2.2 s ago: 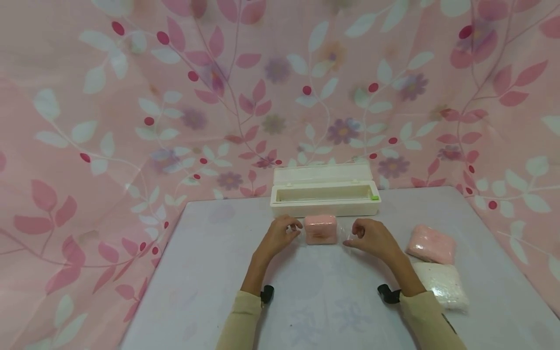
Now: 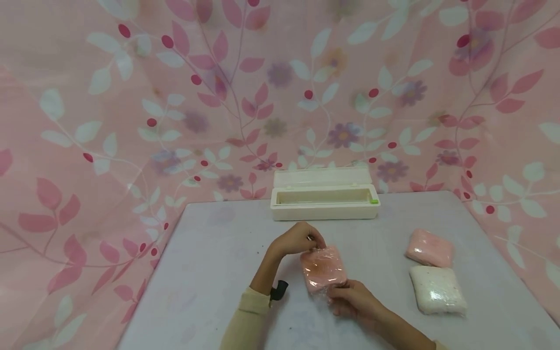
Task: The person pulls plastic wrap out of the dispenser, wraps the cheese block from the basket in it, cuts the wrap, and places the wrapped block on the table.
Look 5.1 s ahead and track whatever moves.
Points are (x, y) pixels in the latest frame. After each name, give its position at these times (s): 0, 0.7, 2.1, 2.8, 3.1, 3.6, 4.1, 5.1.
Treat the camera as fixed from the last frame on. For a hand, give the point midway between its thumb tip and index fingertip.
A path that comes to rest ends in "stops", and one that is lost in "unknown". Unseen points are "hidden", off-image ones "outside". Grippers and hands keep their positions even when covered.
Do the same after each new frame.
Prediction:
pink block in clear plastic wrap: (323, 268) (331, 276) (332, 272) (330, 272) (330, 271) (332, 270) (330, 280) (331, 280)
left hand: (318, 247) (330, 257) (326, 309) (324, 307) (322, 306) (322, 292) (321, 282) (324, 286)
right hand: (327, 291) (330, 301) (340, 316) (336, 308) (331, 312) (334, 294) (335, 280) (333, 289)

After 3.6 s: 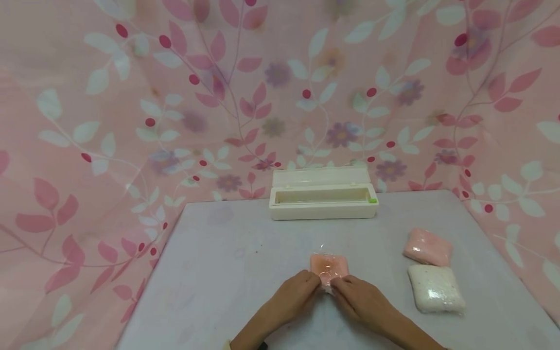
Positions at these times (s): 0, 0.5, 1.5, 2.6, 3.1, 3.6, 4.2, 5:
pink block in clear plastic wrap: (330, 269) (328, 279) (329, 280) (332, 280) (330, 279) (326, 272) (319, 267) (324, 261)
left hand: (320, 291) (319, 281) (322, 285) (327, 281) (344, 291) (336, 289) (333, 280) (325, 276)
right hand: (332, 293) (333, 279) (331, 288) (344, 270) (352, 259) (354, 262) (353, 264) (349, 272)

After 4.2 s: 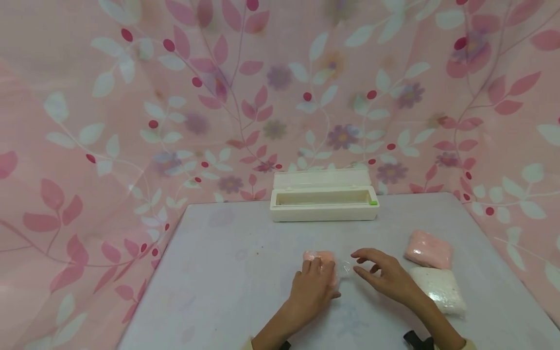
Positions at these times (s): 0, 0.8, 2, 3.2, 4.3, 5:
left hand: (334, 282) (326, 277) (320, 282) (317, 267) (315, 280) (315, 268)
right hand: (353, 266) (350, 273) (326, 283) (330, 270) (331, 282) (334, 268)

